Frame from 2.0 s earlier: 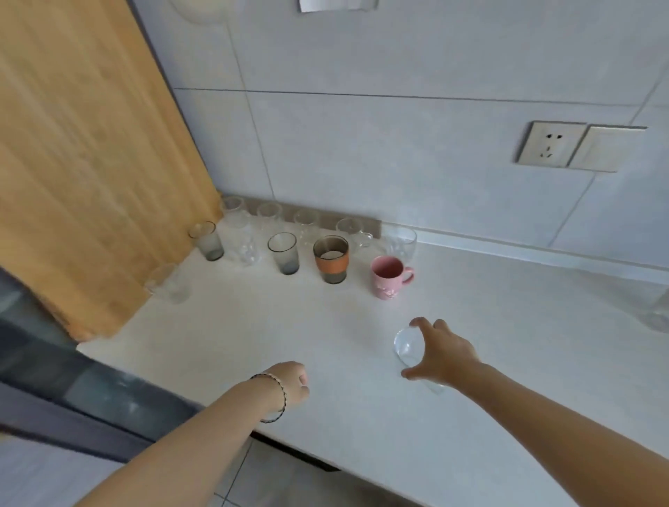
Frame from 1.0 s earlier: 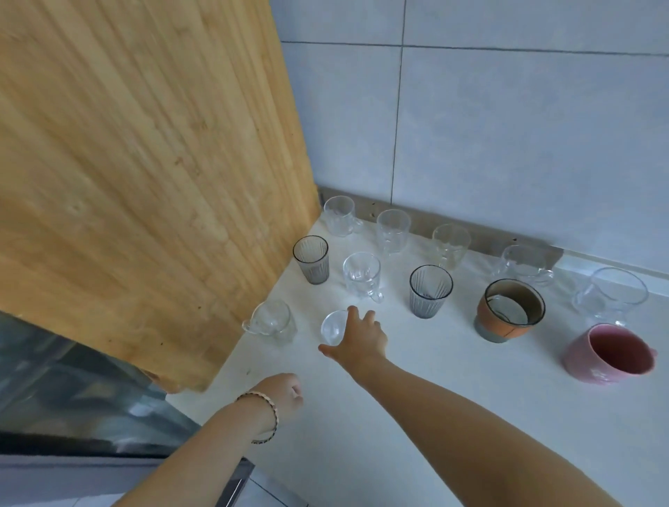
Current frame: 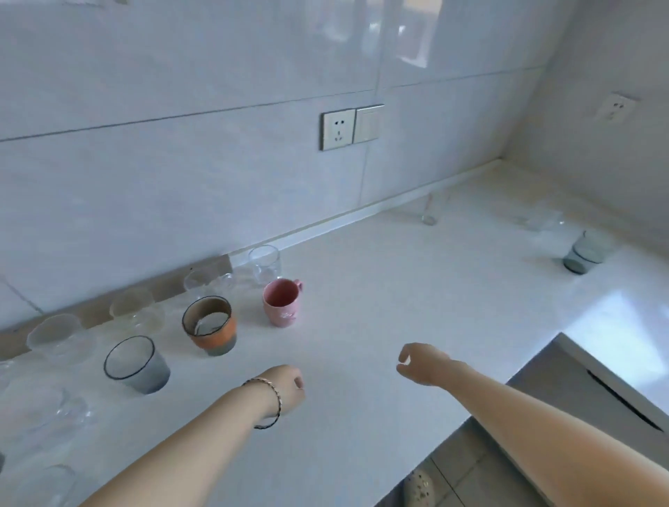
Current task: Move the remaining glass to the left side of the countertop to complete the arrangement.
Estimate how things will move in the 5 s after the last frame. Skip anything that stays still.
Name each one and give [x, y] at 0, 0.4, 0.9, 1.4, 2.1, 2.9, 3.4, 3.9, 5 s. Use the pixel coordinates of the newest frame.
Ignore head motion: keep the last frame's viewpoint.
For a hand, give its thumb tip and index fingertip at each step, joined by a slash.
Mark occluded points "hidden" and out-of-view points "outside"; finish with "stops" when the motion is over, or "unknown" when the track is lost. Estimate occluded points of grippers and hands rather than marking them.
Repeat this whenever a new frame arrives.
wide smoky glass tumbler: [586, 253] [586, 253] [586, 253] [576, 256] [393, 306] [163, 423] [155, 432] stops
left hand: [300, 385]/[302, 384] [440, 322]/[441, 324] [516, 265]/[508, 269] [491, 276]/[483, 280] [340, 374]/[336, 376] outside [267, 414]/[272, 417] [416, 295]/[419, 301] [420, 276]/[414, 280]
right hand: [399, 363]/[400, 357] [516, 311]/[510, 310] [596, 242]/[610, 223] [572, 255]/[592, 242] [405, 319]/[386, 277] [146, 459]/[157, 382] [334, 366]/[329, 357] [494, 276]/[489, 274] [447, 215]/[447, 200]

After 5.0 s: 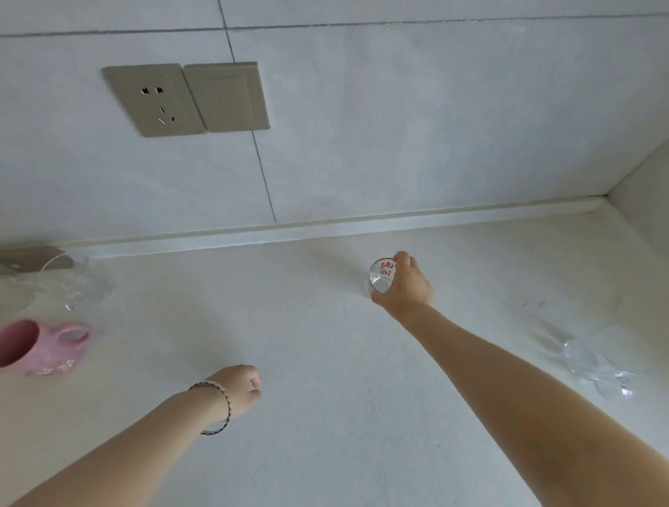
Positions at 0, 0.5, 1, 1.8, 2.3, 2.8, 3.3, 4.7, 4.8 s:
clear glass with red lettering: [384, 277] [217, 369] outside outside stops
wide clear glass mug: [599, 361] [599, 361] [599, 361] [599, 361] [599, 361] [599, 361] [579, 357] outside outside
left hand: [255, 383]/[257, 379] [121, 438]/[134, 433] outside outside [212, 449]/[224, 441] [430, 407]/[425, 403] [387, 401]/[383, 397] outside outside
right hand: [373, 291]/[394, 262] [193, 404]/[209, 345] outside outside [370, 502]/[375, 477] [634, 380]/[666, 344] [567, 370]/[599, 334] outside outside

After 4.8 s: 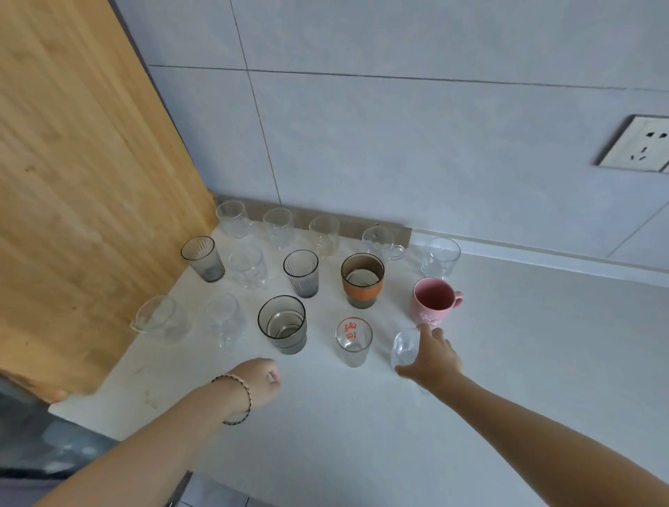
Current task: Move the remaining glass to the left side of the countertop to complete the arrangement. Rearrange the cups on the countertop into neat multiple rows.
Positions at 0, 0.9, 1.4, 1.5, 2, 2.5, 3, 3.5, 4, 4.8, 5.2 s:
yellowish glass mug: [324, 234] [324, 234] [324, 234] [324, 234] [324, 234] [324, 234] [324, 234] [319, 229] [313, 227] stops
short clear glass mug: [378, 241] [378, 241] [378, 241] [378, 241] [378, 241] [378, 241] [378, 241] [378, 241] [378, 241] [378, 241] [356, 236]
left hand: [273, 378]/[278, 383] [209, 219]/[215, 219] [238, 219]/[237, 200] [240, 220]/[238, 201] [242, 221]/[238, 199] [248, 218]/[242, 192] [281, 226]/[280, 210] [278, 226]/[277, 204] [278, 227]/[277, 205] [335, 242]/[345, 216] [320, 233]/[328, 219]
right hand: [396, 371]/[419, 328] [273, 235]/[286, 228] [262, 227]/[291, 212] [263, 231]/[286, 209] [264, 232]/[280, 203] [272, 231]/[296, 196] [310, 241]/[336, 215] [304, 242]/[314, 214] [299, 237]/[316, 208] [368, 255]/[388, 227] [347, 249]/[366, 223]

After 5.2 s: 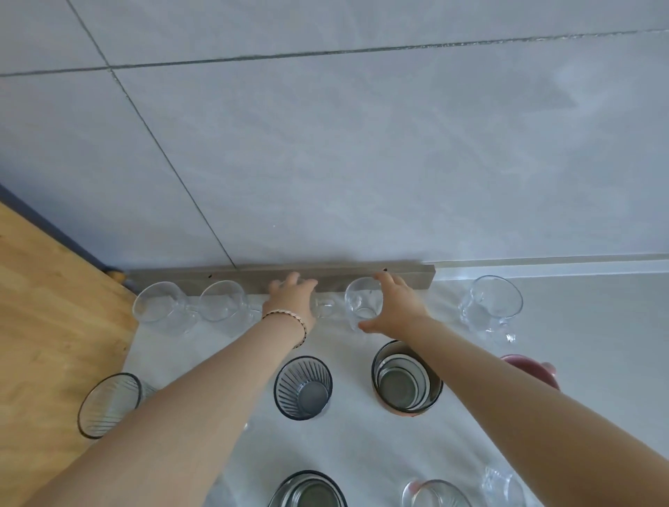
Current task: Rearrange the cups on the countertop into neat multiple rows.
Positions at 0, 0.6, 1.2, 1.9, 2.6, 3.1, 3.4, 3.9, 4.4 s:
flared clear glass mug: [491, 304] [491, 304] [430, 297] [437, 299] stops
ribbed gray glass: [113, 405] [113, 405] [113, 405] [113, 405] [113, 405] [142, 362] [143, 363] [141, 366] [136, 370]
patterned clear glass mug: [198, 394] [198, 394] [198, 394] [198, 394] [198, 394] [199, 367] [195, 367] [188, 375] [197, 373]
ribbed gray glass: [304, 388] [304, 388] [304, 388] [304, 388] [304, 388] [304, 388] [304, 388] [304, 388] [286, 365]
left hand: [311, 309]/[315, 280] [333, 317]/[330, 286] [309, 341]/[310, 332] [248, 355]/[251, 337] [130, 419]/[138, 354] [153, 379]/[137, 335] [152, 378]/[138, 328] [155, 377]/[135, 324] [201, 385]/[191, 331]
right hand: [360, 326]/[373, 275] [469, 300]/[508, 271] [425, 321]/[421, 275] [352, 322]/[371, 274] [160, 434]/[209, 352] [184, 396]/[221, 325] [177, 393]/[219, 330] [200, 403]/[232, 326] [262, 390]/[303, 329]

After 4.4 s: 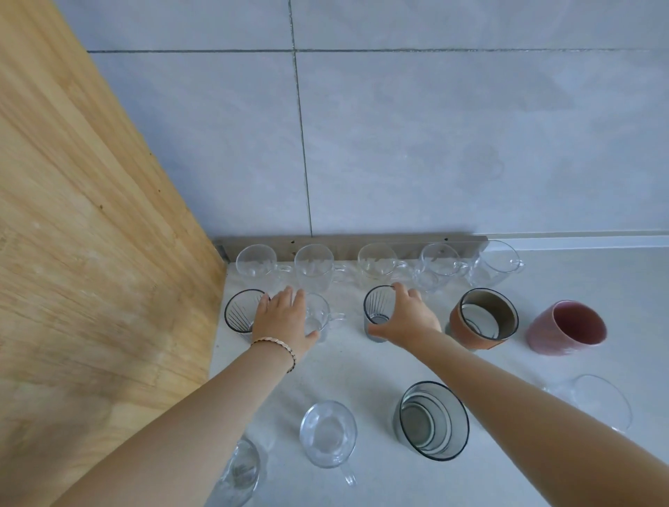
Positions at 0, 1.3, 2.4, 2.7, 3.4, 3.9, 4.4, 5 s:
clear round glass mug: [328, 433] [328, 433] [328, 433] [328, 433] [328, 433] [328, 433] [320, 427] [306, 395]
glass with orange band: [483, 319] [481, 314] [451, 307] [453, 308] [446, 310] [451, 314] stops
pink ceramic mug: [567, 328] [556, 324] [511, 309] [519, 310] stops
clear glass cup with handle: [238, 473] [238, 473] [238, 473] [238, 473] [238, 473] [238, 473] [240, 467] [244, 412]
left hand: [318, 324]/[301, 282] [509, 336]/[473, 288] [483, 323]/[444, 273] [486, 323]/[446, 273] [374, 352]/[372, 329] [320, 369]/[317, 344] [258, 491]/[239, 427] [246, 434]/[266, 370]
right hand: [370, 328]/[393, 282] [551, 337]/[573, 302] [504, 321]/[524, 297] [512, 322]/[532, 297] [433, 328]/[465, 277] [429, 332]/[463, 284] [298, 459]/[328, 391] [298, 432]/[295, 360]

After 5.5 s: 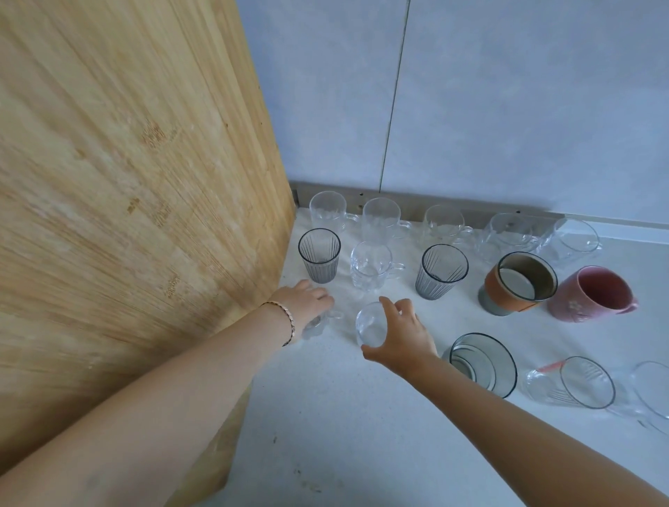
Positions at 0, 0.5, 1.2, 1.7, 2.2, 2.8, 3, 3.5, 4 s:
wide smoky glass tumbler: [482, 366] [482, 366] [482, 366] [459, 336] [453, 329] [442, 333] stops
clear glass with red lettering: [573, 384] [573, 384] [573, 384] [536, 354] [522, 345] [522, 351] stops
wide clear glass mug: [645, 394] [645, 394] [645, 394] [645, 394] [645, 394] [645, 394] [649, 393] [606, 361] [594, 359]
left hand: [289, 328]/[326, 301] [288, 322]/[325, 297] [500, 402]/[498, 318] [482, 357]/[458, 298] [477, 358]/[436, 290] [543, 413]/[530, 397] [535, 412]/[522, 393] [491, 436]/[475, 423] [494, 422]/[480, 408]
right hand: [361, 346]/[380, 295] [352, 342]/[370, 288] [546, 381]/[556, 322] [530, 372]/[544, 328] [504, 354]/[541, 324] outside [648, 416]/outside [610, 389]/[614, 324] [602, 395]/[624, 328]

